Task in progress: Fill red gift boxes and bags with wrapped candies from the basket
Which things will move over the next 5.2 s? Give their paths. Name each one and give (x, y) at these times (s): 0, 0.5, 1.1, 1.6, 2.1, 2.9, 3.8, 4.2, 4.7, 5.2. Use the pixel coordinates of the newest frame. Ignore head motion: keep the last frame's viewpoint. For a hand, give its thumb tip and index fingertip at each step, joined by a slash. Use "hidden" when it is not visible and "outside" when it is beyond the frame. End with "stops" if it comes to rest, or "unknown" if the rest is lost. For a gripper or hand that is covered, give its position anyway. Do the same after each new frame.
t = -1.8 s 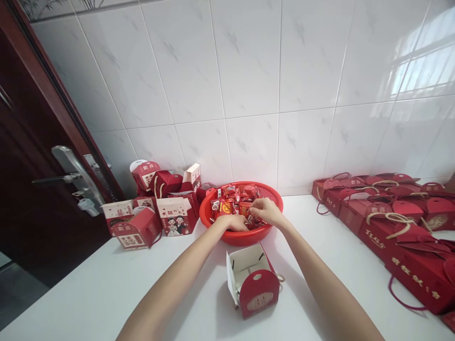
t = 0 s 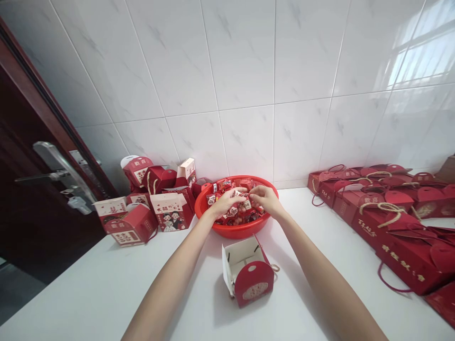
handful of red wrapped candies: (250, 197) (249, 198) (243, 198) (257, 192) stops
left hand: (247, 199)/(249, 190) (244, 193)/(248, 192) (247, 184)/(247, 180) (242, 204)/(246, 197) (229, 188)/(231, 188) (238, 203)/(237, 205) (234, 208)/(240, 205) (239, 208)/(245, 206) (240, 187)/(239, 184) (244, 187)/(241, 187)
right hand: (247, 194)/(249, 195) (248, 197)/(247, 197) (238, 203)/(241, 200) (255, 186)/(257, 185) (255, 185)/(258, 187) (254, 187)/(258, 190) (254, 187)/(258, 189) (254, 187)/(258, 189) (254, 185)/(256, 188) (251, 189)/(250, 188)

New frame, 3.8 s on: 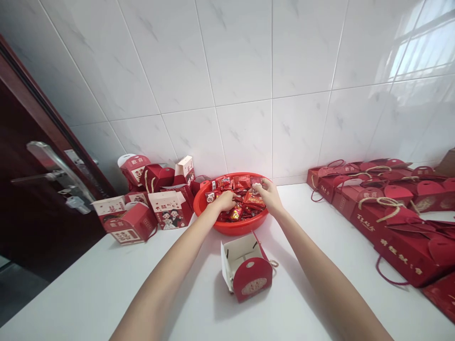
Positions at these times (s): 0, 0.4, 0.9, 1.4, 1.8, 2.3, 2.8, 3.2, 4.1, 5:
left hand: (233, 205)/(239, 202) (238, 205)/(244, 203) (238, 184)/(237, 181) (242, 184)/(240, 184) (244, 187)/(244, 185) (215, 210)/(216, 210) (227, 207)/(231, 193) (226, 196)/(225, 185) (224, 224)/(229, 220) (223, 224)/(222, 224)

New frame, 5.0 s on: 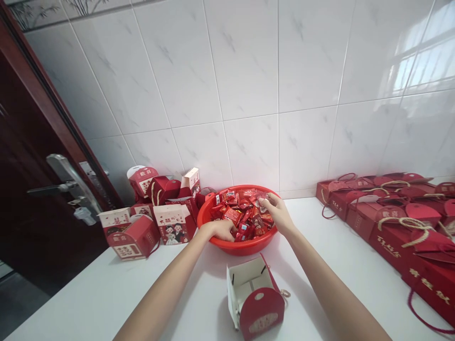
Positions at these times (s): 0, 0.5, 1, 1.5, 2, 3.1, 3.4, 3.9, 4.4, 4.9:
handful of red wrapped candies: (263, 204) (263, 203) (263, 203) (261, 203) (261, 203) (256, 205) stops
left hand: (228, 241)/(228, 241) (234, 238)/(233, 237) (240, 212)/(238, 209) (238, 206)/(239, 206) (240, 217)/(242, 206) (238, 214)/(238, 197) (239, 216)/(240, 199) (230, 210)/(234, 204) (211, 225)/(223, 222) (218, 240)/(224, 226)
right hand: (258, 197)/(260, 202) (258, 197)/(259, 201) (258, 196)/(258, 199) (257, 197)/(257, 200) (257, 197)/(256, 198) (250, 201)/(250, 202) (248, 204)/(250, 206) stops

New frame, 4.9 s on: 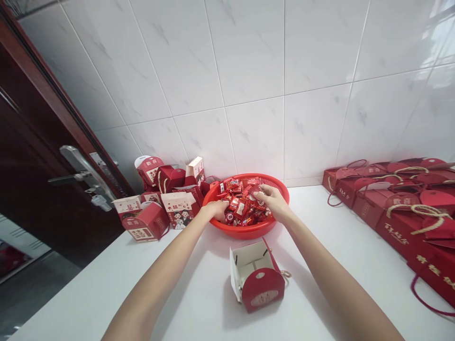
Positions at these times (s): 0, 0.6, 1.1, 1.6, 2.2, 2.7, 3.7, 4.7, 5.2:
handful of red wrapped candies: (257, 194) (257, 193) (258, 194) (259, 194) (259, 194) (260, 193) (274, 185) stops
left hand: (223, 225)/(228, 212) (233, 208)/(235, 203) (233, 213)/(239, 213) unknown
right hand: (252, 192)/(251, 192) (252, 191)/(251, 192) (252, 191)/(253, 193) (252, 191)/(254, 193) (253, 191)/(254, 193) (254, 190)/(257, 194) (275, 180)/(276, 184) stops

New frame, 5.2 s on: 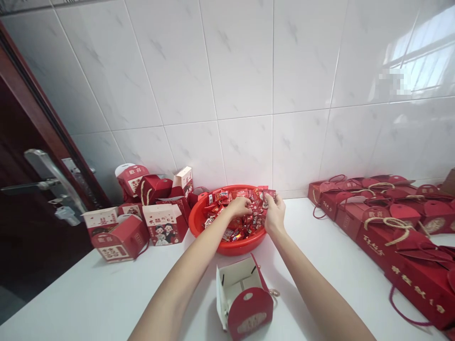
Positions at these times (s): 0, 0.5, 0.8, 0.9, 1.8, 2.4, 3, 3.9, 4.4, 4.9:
small red gift box with rope handles: (245, 298) (245, 298) (245, 298) (245, 298) (245, 298) (245, 288) (246, 280) (246, 290) stops
handful of red wrapped candies: (266, 198) (259, 197) (256, 198) (255, 199) (254, 196) (232, 260) (238, 271) (246, 285) (246, 285) hidden
left hand: (255, 202)/(254, 197) (231, 204)/(241, 200) (226, 210)/(237, 206) (225, 210)/(236, 206) (222, 215)/(226, 215) unknown
right hand: (265, 194)/(267, 198) (258, 190)/(260, 192) (254, 191)/(257, 194) (251, 192)/(254, 194) (247, 196)/(248, 198) (232, 258)/(246, 253) (246, 255)/(236, 257) (255, 329)/(247, 277) (256, 333)/(255, 268) (257, 335)/(255, 268)

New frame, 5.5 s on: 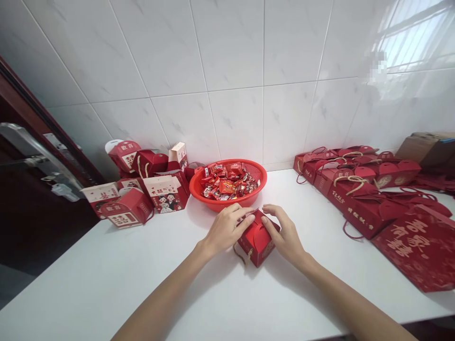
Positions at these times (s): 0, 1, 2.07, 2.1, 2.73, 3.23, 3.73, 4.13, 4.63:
small red gift box with rope handles: (256, 239) (255, 235) (263, 251) (263, 251) (256, 249) (290, 231) outside outside hidden
left hand: (252, 215)/(255, 210) (255, 231)/(254, 217) (247, 224)/(258, 192) (247, 223)/(257, 192) (260, 248)/(259, 192) (271, 247)/(277, 235) (277, 267)/(283, 272) (276, 267)/(280, 272) (273, 269)/(280, 273)
right hand: (264, 216)/(261, 211) (262, 215)/(269, 225) (250, 227)/(249, 203) (250, 226)/(249, 203) (255, 226)/(246, 203) (298, 197)/(294, 190) outside outside unknown

